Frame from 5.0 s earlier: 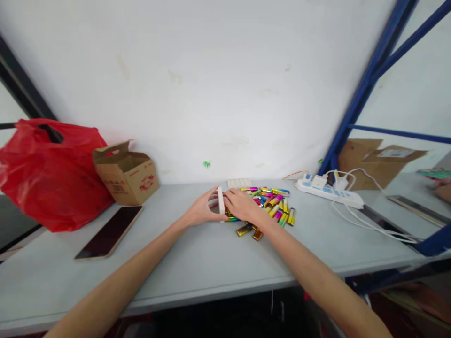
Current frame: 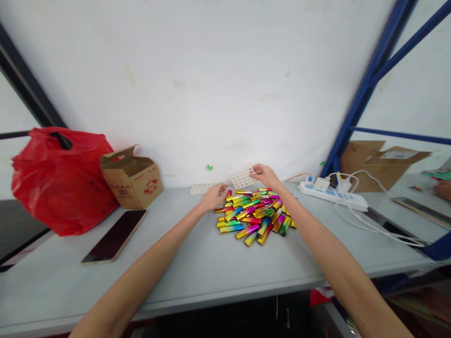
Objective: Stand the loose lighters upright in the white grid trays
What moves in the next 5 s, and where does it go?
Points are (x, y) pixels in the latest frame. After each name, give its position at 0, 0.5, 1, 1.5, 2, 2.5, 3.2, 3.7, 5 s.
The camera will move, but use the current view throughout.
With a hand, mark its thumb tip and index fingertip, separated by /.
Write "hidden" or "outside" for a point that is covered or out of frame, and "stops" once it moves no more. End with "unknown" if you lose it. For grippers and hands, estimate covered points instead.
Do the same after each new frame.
white grid tray: (244, 178) (218, 185) (188, 222) (213, 215) (226, 213) (227, 215) (223, 216) stops
gold metallic lighter: hidden hidden (240, 190) (247, 174) (261, 182) (242, 196) (221, 204) (212, 204) (207, 204)
blue and gold lighter: hidden hidden hidden hidden hidden hidden hidden (235, 225) (224, 214)
left hand: (226, 192)/(229, 187) (220, 196)/(211, 178) (186, 231)/(181, 216) (214, 226)/(207, 213) (228, 224)/(222, 210) (217, 229)/(214, 211) stops
right hand: (250, 176)/(250, 171) (231, 177)/(232, 177) (243, 192)/(241, 190) (252, 171)/(251, 170) (261, 169)/(259, 176) (238, 191)/(248, 201) (219, 198)/(225, 205) (215, 205)/(218, 206) (229, 220)/(229, 215)

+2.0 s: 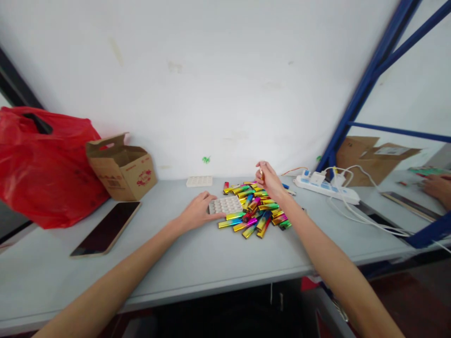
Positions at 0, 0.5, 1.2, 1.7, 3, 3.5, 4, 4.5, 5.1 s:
gold metallic lighter: (261, 174) (242, 188) (219, 197) (209, 197) (204, 196) stops
blue and gold lighter: hidden hidden hidden (233, 218) (222, 207) (234, 192) (237, 193) (228, 190) (218, 198)
left hand: (226, 216)/(219, 202) (215, 221)/(211, 204) stops
right hand: (260, 161)/(258, 169) (237, 183)/(246, 194) (217, 190)/(223, 197) (212, 198)/(215, 198) (227, 212)/(227, 208) (231, 184)/(230, 190) (226, 189)/(237, 200) (221, 192)/(225, 199) (211, 192)/(220, 199)

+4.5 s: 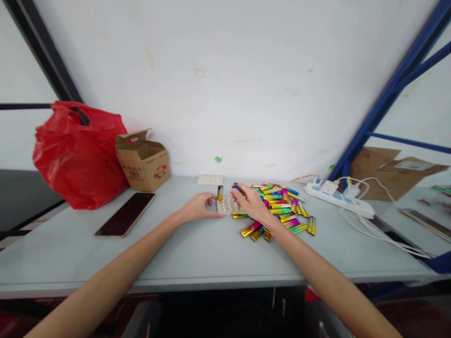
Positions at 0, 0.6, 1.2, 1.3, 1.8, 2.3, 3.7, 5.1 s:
blue and gold lighter: (239, 190) (228, 196) (222, 196) stops
green and gold lighter: hidden hidden hidden hidden (241, 215) (236, 213) (244, 194) (222, 200)
right hand: (232, 190)/(235, 197) (222, 190)/(230, 197) (220, 197)/(225, 195) (220, 196)/(226, 194) (233, 208)/(237, 208) (239, 214)/(237, 213) (239, 185)/(245, 199) (222, 198)/(222, 194)

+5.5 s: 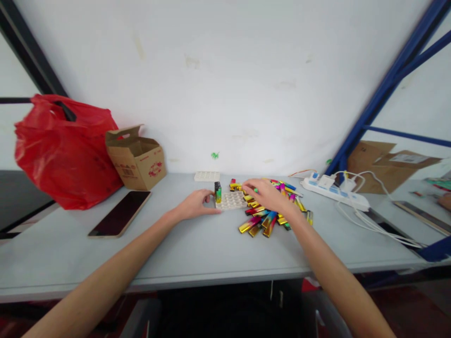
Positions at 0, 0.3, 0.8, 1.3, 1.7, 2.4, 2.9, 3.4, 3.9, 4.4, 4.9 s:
magenta and gold lighter: hidden (262, 200) (252, 181) (229, 187) (234, 191) (220, 200) (213, 202) (215, 198) stops
green and gold lighter: hidden hidden hidden hidden hidden hidden hidden hidden (258, 186) (245, 177) (247, 182)
right hand: (244, 188)/(241, 191) (263, 203)/(258, 202) (250, 179)/(248, 183) (231, 179)/(232, 186) (234, 179)/(238, 196) (222, 191)/(227, 195) (218, 199)/(222, 196) (258, 180)/(253, 182) (256, 192)/(254, 190) (250, 179)/(248, 176) (244, 173)/(243, 177)

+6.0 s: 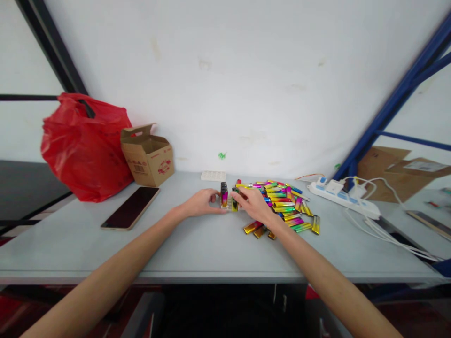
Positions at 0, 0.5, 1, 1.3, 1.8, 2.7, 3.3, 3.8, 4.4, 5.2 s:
green and gold lighter: (235, 198) (225, 200) (223, 201) stops
green and gold lighter: hidden hidden hidden (269, 186) (265, 178) (253, 185) (244, 190) (235, 192) stops
right hand: (230, 193)/(239, 203) (223, 206)/(230, 206) (275, 185)/(265, 180) (269, 186)/(266, 186) (264, 175)/(263, 175) (251, 173)/(250, 191) (242, 180)/(237, 190) (233, 191)/(234, 189) (256, 182)/(252, 182) (266, 188)/(263, 188)

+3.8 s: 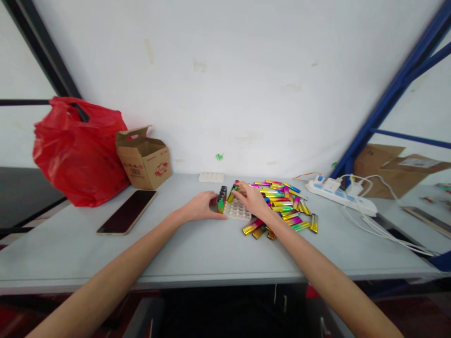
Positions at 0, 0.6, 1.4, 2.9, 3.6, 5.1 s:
magenta and gold lighter: hidden hidden (265, 188) (249, 189) (241, 192) (230, 197)
right hand: (231, 192)/(233, 190) (254, 183)/(250, 183) (264, 188)/(262, 188) (245, 177)/(250, 196) (240, 182)/(236, 190) (277, 186)/(275, 188)

